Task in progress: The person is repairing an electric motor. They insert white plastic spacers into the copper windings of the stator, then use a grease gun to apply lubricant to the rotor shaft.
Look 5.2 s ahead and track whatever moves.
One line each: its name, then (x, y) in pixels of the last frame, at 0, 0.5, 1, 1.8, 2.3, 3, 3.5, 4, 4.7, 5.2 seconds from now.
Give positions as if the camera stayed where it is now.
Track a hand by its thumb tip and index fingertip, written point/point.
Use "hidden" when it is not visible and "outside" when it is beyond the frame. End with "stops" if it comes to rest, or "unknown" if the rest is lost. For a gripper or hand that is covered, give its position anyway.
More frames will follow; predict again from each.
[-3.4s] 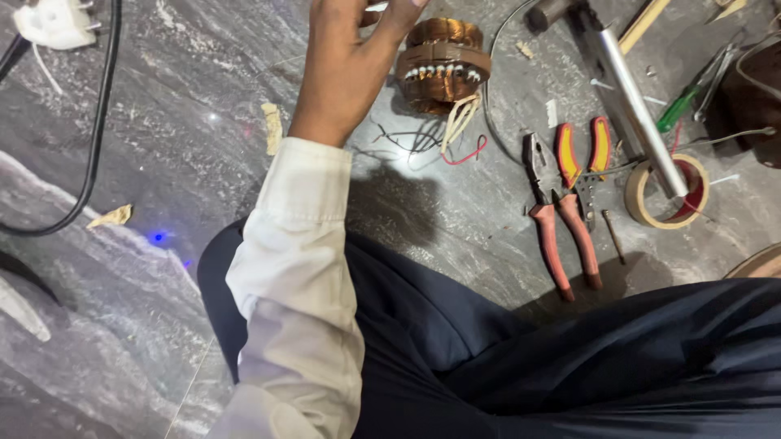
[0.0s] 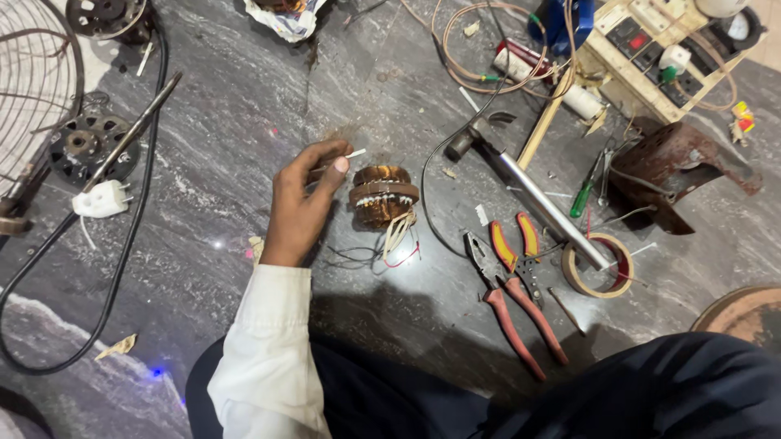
copper-wound stator with lead wires: (383, 196) (383, 196) (383, 196) (382, 204) (384, 202) (384, 209) (388, 218) stops
left hand: (345, 162)/(345, 145) (347, 166)/(347, 150) (359, 184)/(347, 157) (366, 203)/(340, 191) (360, 197)/(347, 198) (359, 224)/(336, 223) (378, 225)/(361, 224) (378, 190)/(365, 166) (386, 174)/(380, 167) (384, 198)/(378, 194)

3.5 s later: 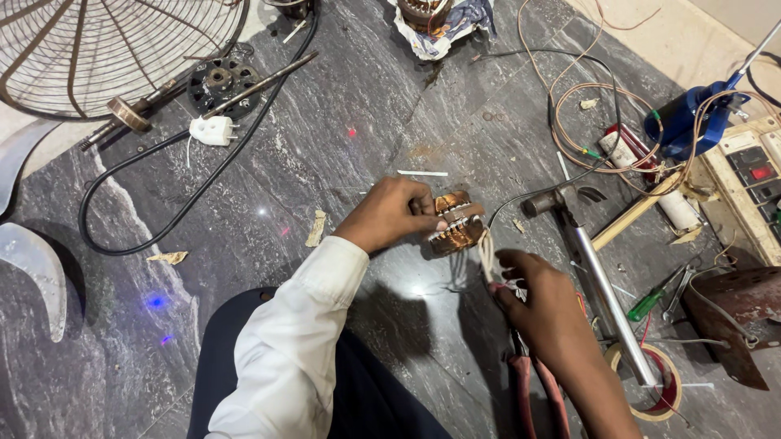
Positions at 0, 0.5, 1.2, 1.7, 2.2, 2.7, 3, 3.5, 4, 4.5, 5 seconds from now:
copper-wound stator with lead wires: (453, 223) (454, 223) (455, 226) (450, 227) (448, 230) (444, 246) (444, 251) (445, 256) (446, 255) (451, 259) (451, 259)
left hand: (441, 228)/(426, 221) (454, 194)/(452, 170) (469, 180)/(466, 174) (458, 203)/(453, 198) (431, 171)/(418, 162) (436, 233)/(434, 217) (439, 233)/(429, 221) (428, 228)/(419, 212) (437, 240)/(432, 230) (439, 219)/(430, 208) (447, 239)/(442, 228)
right hand: (495, 290)/(502, 258) (528, 280)/(539, 237) (484, 229)/(490, 195) (451, 249)/(467, 204) (438, 262)/(466, 211) (436, 277)/(458, 215) (438, 285)/(459, 228) (437, 291)/(463, 241) (438, 295)/(459, 237) (442, 297)/(466, 238) (440, 296)/(465, 234)

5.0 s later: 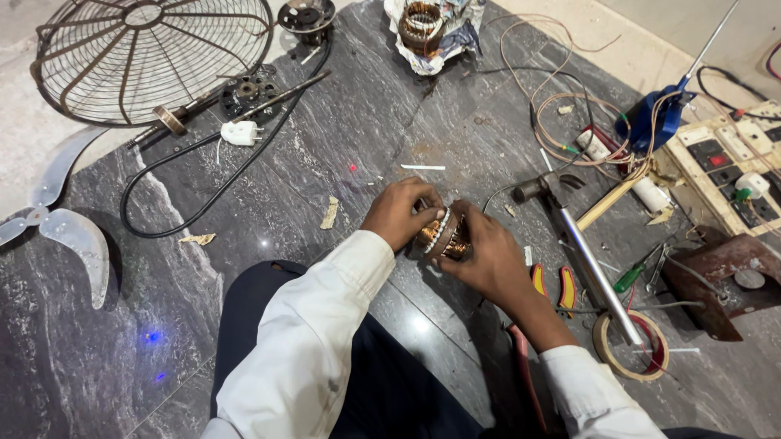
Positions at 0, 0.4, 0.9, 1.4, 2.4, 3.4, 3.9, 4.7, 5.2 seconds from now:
left hand: (440, 214)/(435, 205) (438, 209)/(431, 201) (432, 195)/(424, 192) (428, 183)/(421, 184) (430, 195)/(426, 192) (430, 190)/(421, 190) (436, 194)/(423, 193) (433, 209)/(423, 206) (440, 220)/(430, 220)
right hand: (436, 262)/(455, 206) (432, 261)/(454, 202) (433, 258)/(444, 199) (434, 256)/(444, 202) (435, 255)/(445, 203) (435, 261)/(453, 197) (436, 265)/(451, 199) (456, 269)/(453, 201) (479, 246)/(484, 189)

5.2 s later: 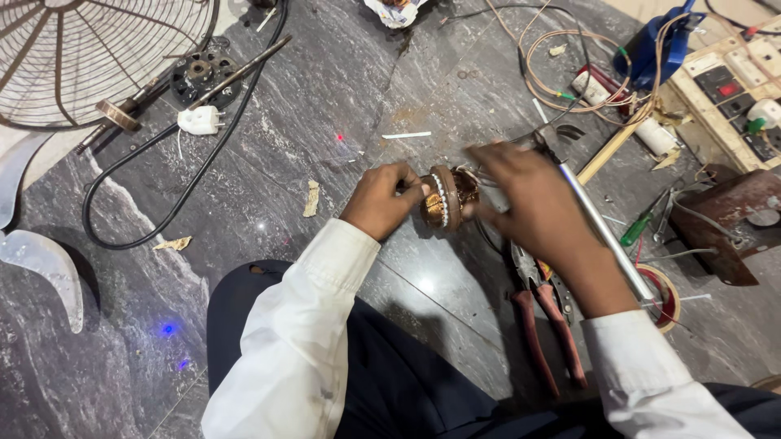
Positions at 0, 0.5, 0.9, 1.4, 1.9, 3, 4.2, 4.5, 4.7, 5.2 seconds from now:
left hand: (426, 188)/(416, 188) (423, 188)/(412, 190) (425, 167)/(414, 199) (430, 195)/(425, 201) (422, 190)/(427, 196) (416, 186)/(431, 193) (401, 189)/(425, 203) (399, 189)/(427, 200) (398, 188)/(426, 200) (391, 189)/(424, 196)
right hand: (469, 213)/(470, 149) (544, 218)/(543, 209) (540, 221)/(528, 204) (561, 205)/(566, 199) (487, 201)/(484, 199) (449, 198)/(450, 193) (430, 213)/(432, 198) (429, 214)/(430, 198) (430, 213)/(430, 199) (435, 208)/(435, 197)

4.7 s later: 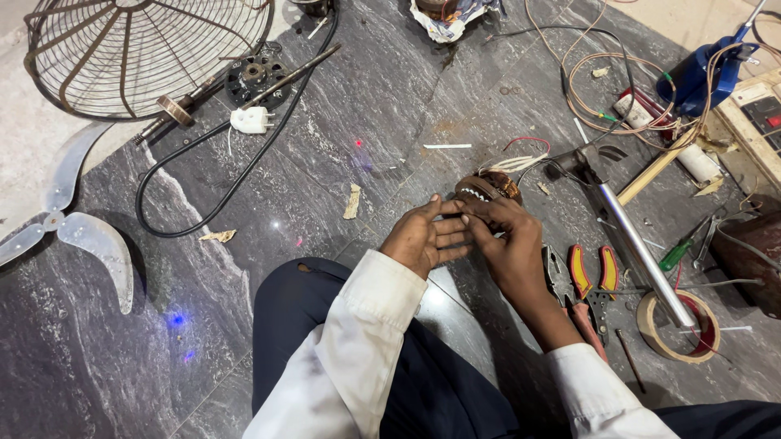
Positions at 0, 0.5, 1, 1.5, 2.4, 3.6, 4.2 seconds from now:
left hand: (436, 195)/(461, 208) (429, 195)/(460, 205) (459, 209)/(459, 193) (473, 178)/(473, 177) (473, 172)/(477, 170) (479, 190)/(480, 181) (482, 197)/(475, 191)
right hand: (469, 219)/(469, 206) (473, 215)/(473, 205) (481, 213)/(482, 206) (495, 207)/(492, 197) (508, 187)/(511, 186) (507, 188)/(506, 184) (502, 190)/(506, 189)

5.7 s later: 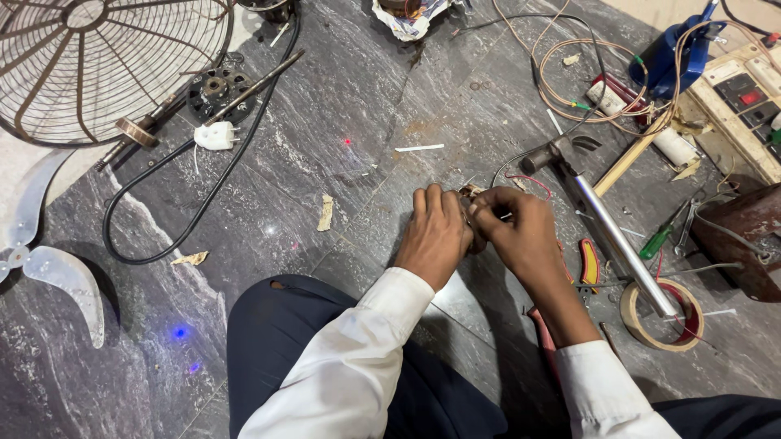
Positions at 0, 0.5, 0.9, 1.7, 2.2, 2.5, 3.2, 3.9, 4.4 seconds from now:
left hand: (466, 228)/(452, 204) (465, 232)/(451, 206) (468, 234)/(450, 207) (466, 233)/(451, 207) (463, 222)/(452, 209) (456, 215)/(449, 211) (455, 203)/(449, 199) (460, 212)/(456, 207) (458, 219)/(446, 208)
right hand: (478, 208)/(480, 205) (477, 211)/(481, 206) (481, 205)/(481, 206) (480, 204)/(482, 207) (488, 199)/(486, 204) (492, 199)/(491, 203) (483, 198)/(484, 203) stops

